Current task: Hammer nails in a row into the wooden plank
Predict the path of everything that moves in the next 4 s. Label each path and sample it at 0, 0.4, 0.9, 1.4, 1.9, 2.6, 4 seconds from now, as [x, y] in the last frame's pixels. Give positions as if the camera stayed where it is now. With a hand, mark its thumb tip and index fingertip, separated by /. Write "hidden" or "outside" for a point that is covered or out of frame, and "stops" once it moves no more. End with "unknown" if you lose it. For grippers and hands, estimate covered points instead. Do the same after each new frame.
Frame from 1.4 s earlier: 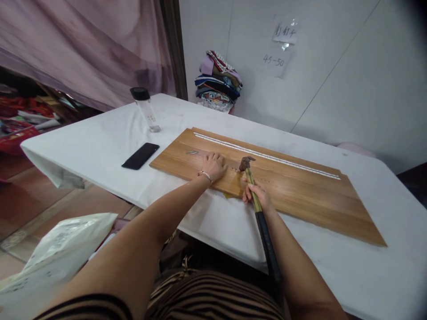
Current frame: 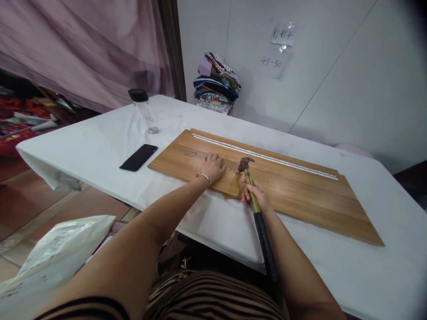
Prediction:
left hand: [225, 165]/[223, 163] [225, 165]/[223, 163] [225, 165]/[223, 163] [225, 165]/[223, 163] [224, 165]/[223, 163] [225, 165]/[222, 164] [201, 150]/[203, 148]

